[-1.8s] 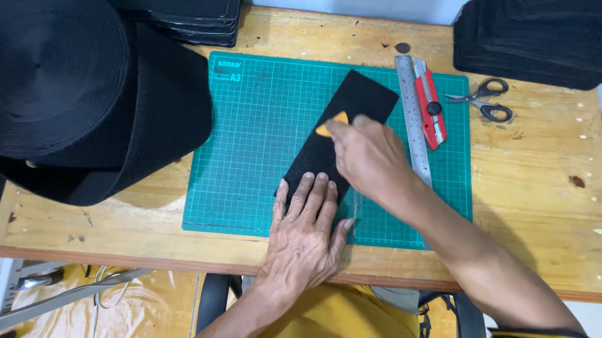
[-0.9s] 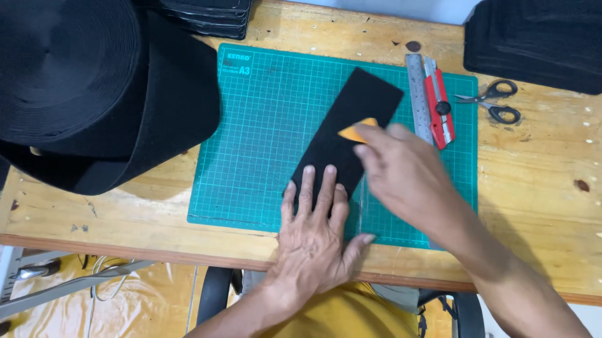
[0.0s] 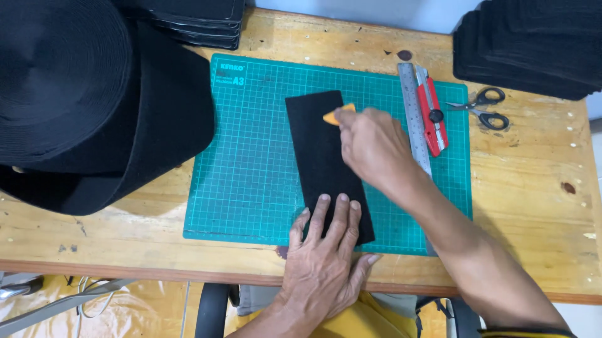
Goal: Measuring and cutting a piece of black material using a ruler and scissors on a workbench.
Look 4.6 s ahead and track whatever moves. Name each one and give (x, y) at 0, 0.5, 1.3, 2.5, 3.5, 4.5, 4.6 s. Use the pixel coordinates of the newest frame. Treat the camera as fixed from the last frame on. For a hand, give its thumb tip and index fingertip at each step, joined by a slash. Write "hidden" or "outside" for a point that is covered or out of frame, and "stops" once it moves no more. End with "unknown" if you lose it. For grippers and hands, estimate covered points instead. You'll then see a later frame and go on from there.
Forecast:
black rectangular piece of material: (329, 169) (328, 168) (327, 167) (325, 164) (326, 165) (318, 180) (322, 173)
orange plastic scraper: (340, 115) (346, 132) (308, 87) (278, 84) (274, 90) (281, 116) (280, 105)
right hand: (346, 128)/(335, 111) (357, 139)/(342, 129) (323, 96)/(311, 88) (295, 84)/(286, 84) (288, 93)/(282, 89) (296, 127)/(287, 117) (294, 113)/(288, 104)

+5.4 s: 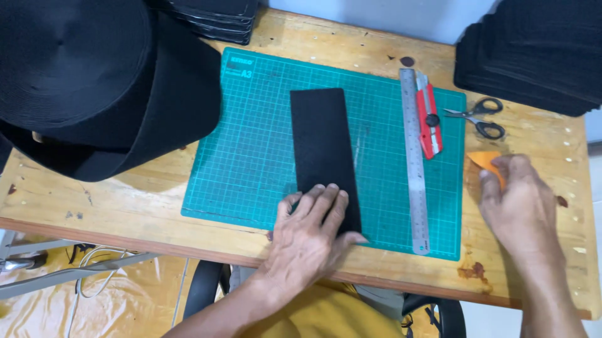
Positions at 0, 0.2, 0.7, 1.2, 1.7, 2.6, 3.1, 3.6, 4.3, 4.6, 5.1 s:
black rectangular piece of material: (325, 161) (326, 159) (362, 146) (359, 131) (339, 147) stops
orange plastic scraper: (490, 165) (492, 178) (538, 191) stops
black-handled scissors: (475, 117) (475, 117) (475, 117) (475, 117) (476, 117) (478, 116) (456, 99) (435, 94) (422, 97) (421, 101) (518, 69)
red utility knife: (428, 117) (428, 117) (428, 117) (428, 117) (428, 117) (428, 117) (428, 117) (422, 115) (415, 118) (416, 120) (494, 98)
steel ruler: (415, 160) (415, 160) (415, 160) (415, 160) (415, 160) (415, 160) (415, 160) (413, 161) (425, 170) (430, 173) (487, 144)
left hand: (367, 235)/(344, 193) (359, 221)/(347, 194) (361, 124)/(368, 115) (366, 73)/(363, 54) (362, 102)/(363, 86) (358, 110)/(358, 99) (359, 108)/(362, 94) (358, 106)/(361, 93) (360, 107)/(362, 94) (359, 106)/(360, 93) (357, 106)/(363, 88)
right hand: (489, 172)/(497, 163) (481, 185)/(493, 173) (400, 154)/(418, 102) (383, 118)/(392, 129) (446, 115)/(448, 112) (494, 126)/(490, 108) (434, 124)/(457, 123) (420, 131)/(445, 114) (416, 142)/(435, 120) (420, 144)/(433, 123) (480, 119)/(514, 103)

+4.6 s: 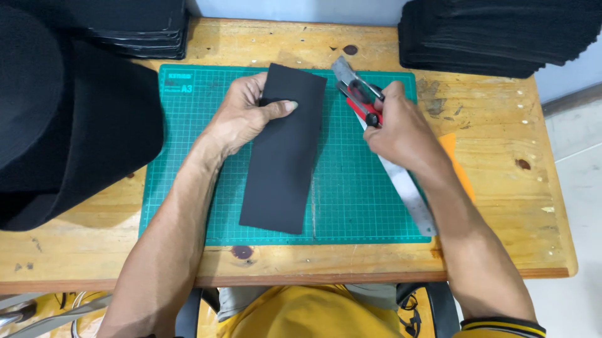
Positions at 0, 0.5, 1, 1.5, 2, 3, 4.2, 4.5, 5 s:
black rectangular piece of material: (283, 150) (285, 150) (283, 153) (279, 165) (279, 185) (295, 150) (225, 51) (231, 53) (274, 85)
black-handled scissors: (365, 88) (451, 40) (387, 83) (390, 71) (384, 102) (366, 89) (321, 124) (317, 122) (355, 80)
red utility knife: (362, 109) (446, 67) (386, 98) (385, 109) (391, 119) (376, 110) stops
steel ruler: (386, 160) (437, 120) (396, 139) (396, 141) (401, 145) (395, 157) stops
left hand: (299, 105)/(298, 91) (297, 104)/(301, 85) (299, 106)/(299, 91) (299, 122)/(303, 106) (295, 140)/(302, 122) (290, 94)/(303, 93) (272, 67)/(271, 61) (283, 76)/(279, 73) (318, 99)/(315, 95)
right hand: (371, 132)/(381, 109) (423, 98)/(450, 77) (380, 120)/(399, 102) (404, 65)/(400, 104) (387, 109)/(397, 125) (354, 115)/(370, 91) (322, 141)/(322, 152) (315, 138)/(313, 148) (339, 107)/(358, 91)

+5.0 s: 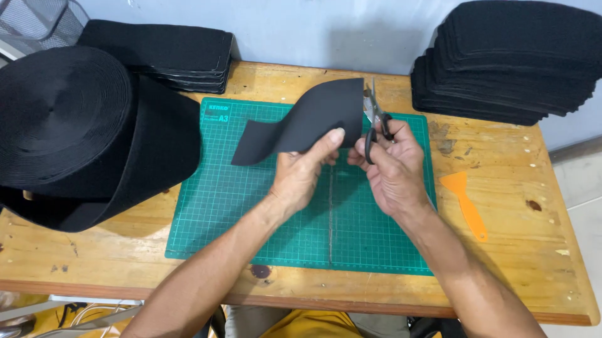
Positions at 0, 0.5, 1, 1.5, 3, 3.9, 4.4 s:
black rectangular piece of material: (303, 120) (280, 102) (271, 99) (272, 104) (269, 111) (276, 114) (278, 116)
black-handled scissors: (376, 120) (362, 139) (343, 153) (336, 155) (339, 153) (342, 152) (344, 148)
left hand: (342, 134)/(338, 131) (320, 117)/(317, 113) (311, 116)/(301, 105) (321, 122)/(304, 108) (320, 124)/(309, 110) (329, 133)/(320, 120) (332, 137)/(322, 122)
right hand: (359, 142)/(376, 129) (353, 150)/(351, 155) (339, 164)/(335, 175) (331, 167)/(330, 180) (330, 166)/(330, 177) (333, 161)/(335, 175) (335, 160)/(336, 175)

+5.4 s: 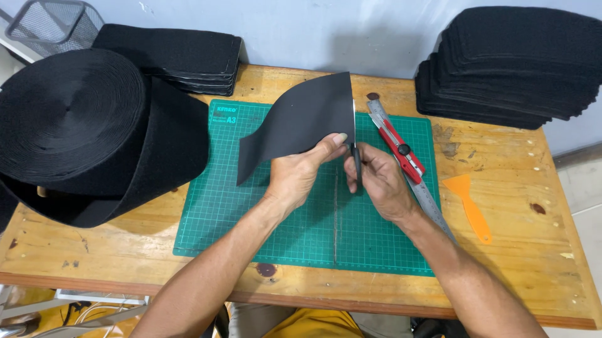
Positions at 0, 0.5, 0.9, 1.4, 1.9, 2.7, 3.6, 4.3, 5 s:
black rectangular piece of material: (290, 120) (292, 122) (290, 118) (283, 113) (284, 115) (278, 110) (277, 108) (279, 111) (282, 114)
black-handled scissors: (356, 146) (358, 147) (356, 147) (349, 154) (350, 153) (345, 157) (344, 158) (344, 156) (348, 155)
left hand: (342, 142)/(334, 128) (344, 143)/(338, 130) (341, 141)/(334, 129) (333, 129)/(322, 117) (337, 134)/(326, 122) (328, 129)/(313, 112) (324, 129)/(308, 111) (327, 131)/(312, 114) (335, 136)/(323, 122)
right hand: (344, 158)/(348, 175) (347, 157)/(346, 170) (347, 157)/(347, 171) (340, 168)/(343, 179) (343, 164)/(344, 178) (339, 170)/(340, 183) (339, 170)/(339, 184) (338, 173)/(340, 184) (341, 165)/(342, 181)

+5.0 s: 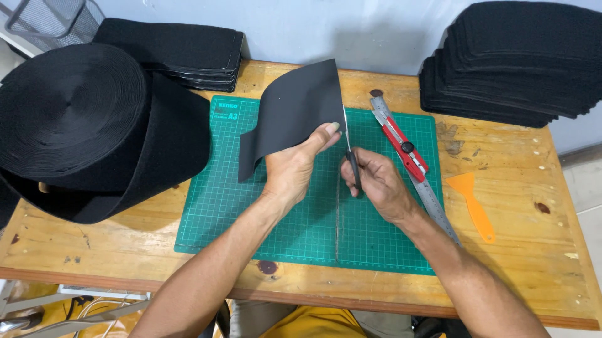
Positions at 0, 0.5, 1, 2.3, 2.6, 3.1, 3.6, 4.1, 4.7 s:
black rectangular piece of material: (284, 111) (286, 113) (290, 116) (303, 180) (299, 173) (289, 167) (289, 172) (291, 175) (291, 177)
black-handled scissors: (350, 152) (353, 149) (356, 146) (368, 144) (365, 143) (351, 159) stops
left hand: (337, 133)/(325, 118) (342, 134)/(329, 121) (346, 141)/(334, 129) (343, 148)/(343, 140) (330, 133)/(328, 128) (314, 118)/(313, 124) (316, 121)/(316, 127) (321, 126)/(321, 130) (322, 129)/(323, 132)
right hand: (343, 163)/(344, 179) (346, 160)/(346, 174) (347, 158)/(349, 172) (355, 165)/(360, 148) (353, 161)/(360, 153) (347, 173)/(342, 183) (342, 175)/(347, 187) stops

